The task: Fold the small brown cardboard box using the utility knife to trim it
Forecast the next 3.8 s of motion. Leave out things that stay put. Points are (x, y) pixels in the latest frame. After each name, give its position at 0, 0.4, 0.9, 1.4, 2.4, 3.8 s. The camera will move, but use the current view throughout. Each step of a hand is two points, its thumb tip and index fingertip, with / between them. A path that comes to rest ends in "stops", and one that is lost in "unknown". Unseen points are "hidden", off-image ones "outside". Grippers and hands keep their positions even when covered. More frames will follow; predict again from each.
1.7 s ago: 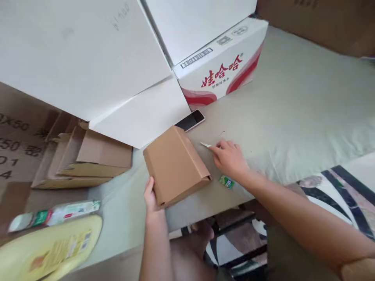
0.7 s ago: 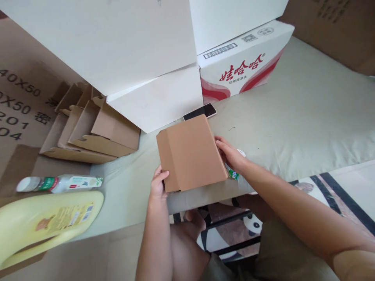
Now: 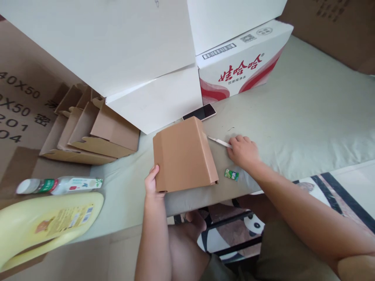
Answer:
right hand: (229, 146)/(230, 146) (223, 145)/(224, 151) (223, 146)/(225, 154) (224, 147)/(226, 157) (224, 154)/(225, 162) (223, 155)/(224, 159)

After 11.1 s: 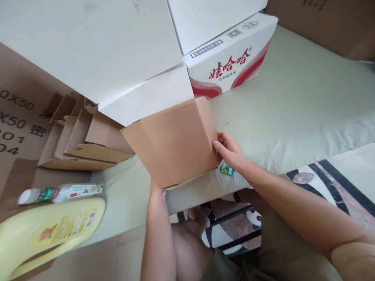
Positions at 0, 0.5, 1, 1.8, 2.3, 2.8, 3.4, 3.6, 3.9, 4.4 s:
right hand: (211, 142)/(210, 139) (208, 160)/(201, 146) (204, 157)/(201, 143) (205, 158)/(205, 153) (205, 159)/(205, 155) stops

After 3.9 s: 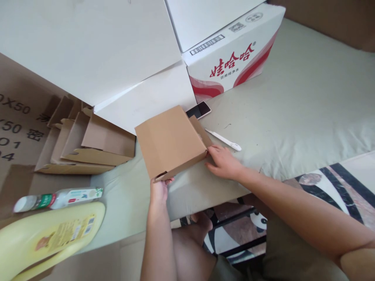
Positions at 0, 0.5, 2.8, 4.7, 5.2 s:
small brown cardboard box: (172, 142) (172, 143) (189, 133) (187, 188) (196, 185)
left hand: (163, 170)/(165, 169) (163, 171)/(165, 171) (172, 170)/(168, 173) unknown
right hand: (207, 163)/(207, 159) (209, 163)/(208, 160) (207, 148)/(216, 131) (207, 163)/(204, 147) (213, 140)/(210, 142)

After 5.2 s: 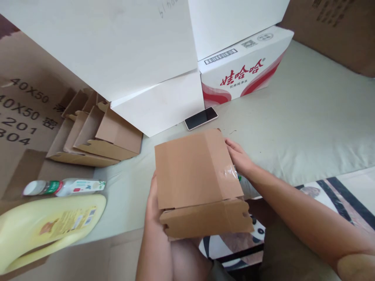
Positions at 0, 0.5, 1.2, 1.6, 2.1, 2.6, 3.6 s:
small brown cardboard box: (200, 184) (189, 170) (188, 150) (257, 130) (319, 41) hidden hidden
white utility knife: (230, 145) (230, 145) (230, 145) (230, 145) (230, 145) (230, 145) (103, 136)
right hand: (220, 143)/(217, 145) (212, 157)/(218, 160) (216, 156)/(215, 153) (288, 151)/(291, 161) (338, 97)/(355, 83) (261, 158)/(267, 147) (107, 132)/(117, 137)

